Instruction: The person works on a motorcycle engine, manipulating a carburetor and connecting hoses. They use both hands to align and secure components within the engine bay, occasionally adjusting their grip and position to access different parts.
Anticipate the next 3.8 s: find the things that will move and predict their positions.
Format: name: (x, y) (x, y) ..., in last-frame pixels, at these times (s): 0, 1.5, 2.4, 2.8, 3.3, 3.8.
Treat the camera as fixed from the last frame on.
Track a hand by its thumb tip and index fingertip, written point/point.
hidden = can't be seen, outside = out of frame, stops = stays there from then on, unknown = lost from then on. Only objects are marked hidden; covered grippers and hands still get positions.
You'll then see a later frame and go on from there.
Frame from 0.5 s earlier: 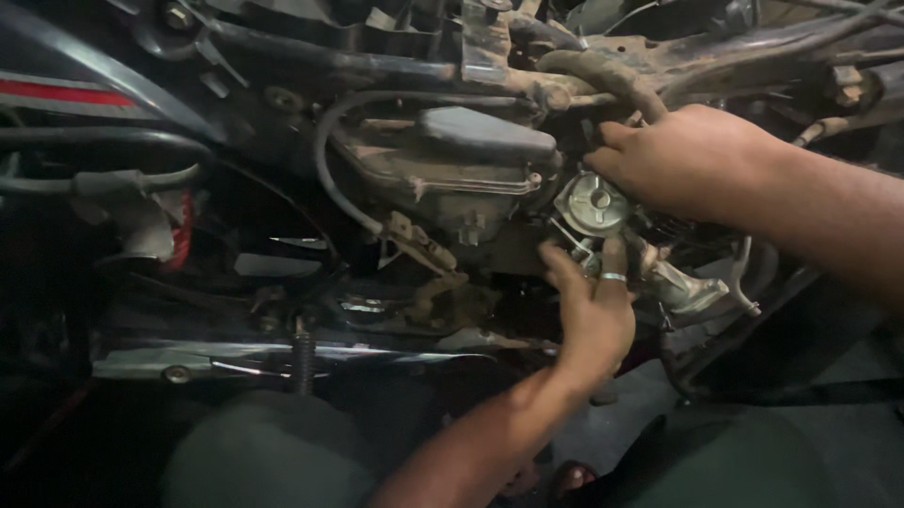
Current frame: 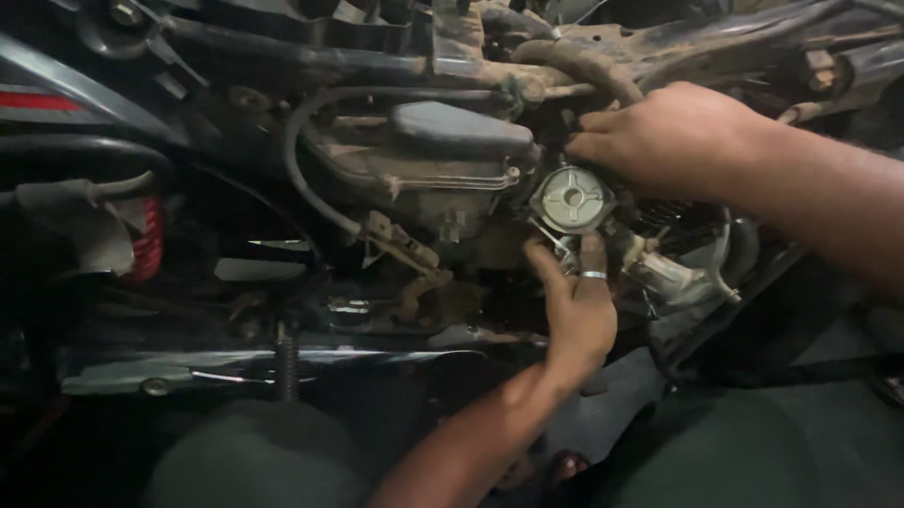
silver metal carburetor: (573, 202) (568, 196) (605, 212) (593, 202) (595, 198) (573, 182)
left hand: (593, 241)/(543, 231) (570, 196)/(594, 196) (638, 242)/(610, 234) (614, 217)/(564, 175) (605, 202)/(566, 177) (594, 190)/(564, 168)
right hand: (620, 169)/(574, 150) (619, 161)/(589, 129) (652, 182)/(596, 141) (667, 169)/(607, 145) (675, 167)/(616, 152) (648, 144)/(590, 157)

